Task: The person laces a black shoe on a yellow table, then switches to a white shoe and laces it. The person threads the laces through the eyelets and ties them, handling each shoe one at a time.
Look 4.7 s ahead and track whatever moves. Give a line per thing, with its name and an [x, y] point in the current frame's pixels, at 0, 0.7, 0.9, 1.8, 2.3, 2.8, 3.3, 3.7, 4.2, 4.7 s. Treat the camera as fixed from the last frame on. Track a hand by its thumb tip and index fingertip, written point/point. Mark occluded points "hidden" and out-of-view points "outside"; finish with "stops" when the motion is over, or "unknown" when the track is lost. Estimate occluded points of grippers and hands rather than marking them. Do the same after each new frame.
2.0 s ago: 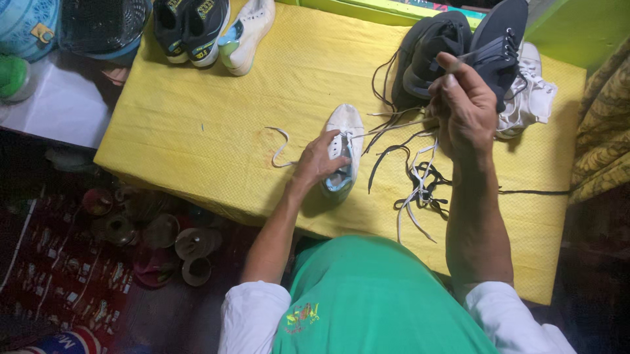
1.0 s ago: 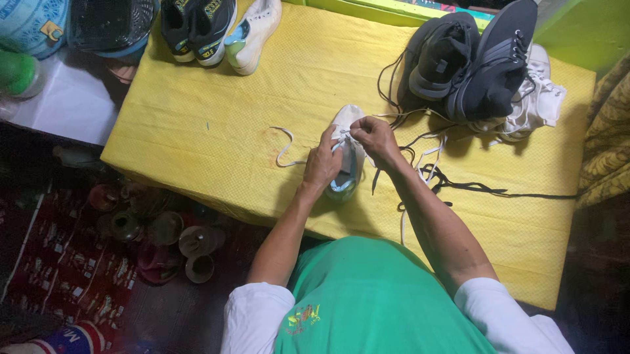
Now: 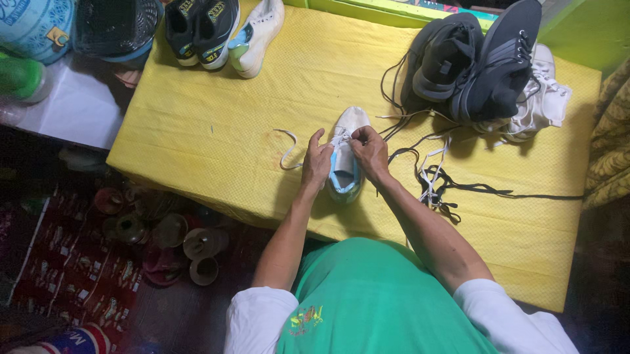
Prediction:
left hand: [330, 146]/[320, 130] [338, 144]/[328, 126] [329, 142]/[319, 124] [305, 145]/[294, 130] [333, 144]/[334, 123] [292, 149]/[289, 132] [336, 150]/[338, 128] [327, 148]/[325, 127] [315, 153]/[314, 132] [333, 150]/[335, 130]
right hand: [352, 139]/[354, 138] [350, 144]/[351, 138] [359, 149]/[362, 128] [382, 148]/[378, 128] [383, 145]/[382, 130] [383, 145]/[382, 132] [372, 139]/[376, 133] [367, 141]/[368, 137] [366, 144]/[366, 141] [354, 164]/[359, 146]

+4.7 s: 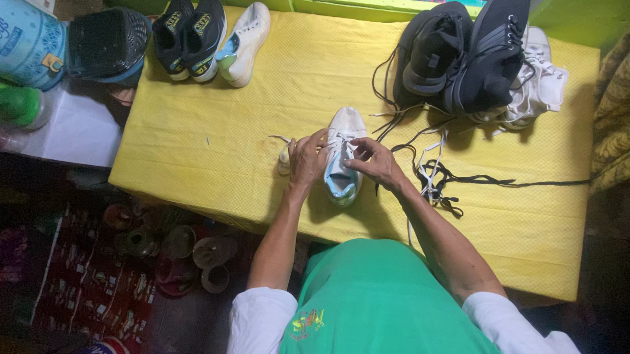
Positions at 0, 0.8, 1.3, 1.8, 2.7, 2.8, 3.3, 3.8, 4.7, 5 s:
white shoelace: [337, 143] [335, 140] [333, 140] [322, 146] [309, 139] [307, 134] [310, 133] [324, 125] [326, 128] [320, 131]
left hand: [327, 151]/[326, 130] [324, 144]/[317, 127] [323, 141]/[316, 123] [311, 137]/[308, 128] [281, 126]/[282, 111] [273, 120]/[273, 105] [294, 110]/[280, 93] [315, 113]/[297, 88] [317, 118]/[299, 97] [303, 117]/[283, 98]
right hand: [348, 163]/[352, 144] [357, 159]/[357, 152] [357, 160]/[357, 152] [356, 160]/[356, 155] [359, 158]/[359, 153] [359, 158]/[359, 153] [351, 148]/[353, 139] [332, 143]/[328, 141] [334, 146]/[329, 142] [342, 143]/[340, 144]

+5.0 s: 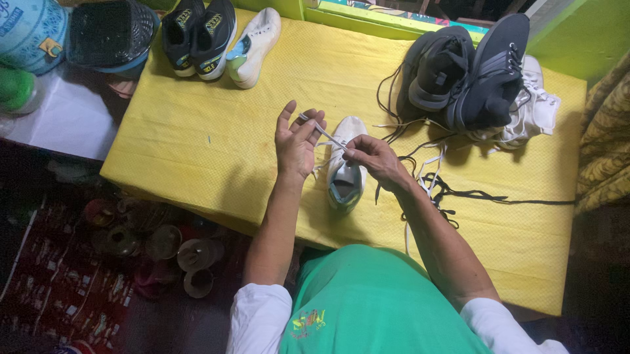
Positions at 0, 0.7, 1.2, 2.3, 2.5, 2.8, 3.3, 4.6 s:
white shoelace: [328, 139] [331, 146] [350, 148] [354, 152] stops
left hand: [313, 123]/[294, 104] [309, 141]/[300, 128] [345, 142]/[345, 121] [350, 155]/[346, 139] [349, 153]/[344, 134] [351, 155]/[341, 131] [352, 155]/[342, 132] [337, 147]/[332, 131]
right hand: [348, 152]/[345, 152] [361, 148]/[358, 145] [358, 148]/[358, 139] [362, 169]/[361, 159] [365, 167]/[361, 158] [365, 167]/[362, 160] [364, 169]/[361, 161] [378, 160]/[376, 162]

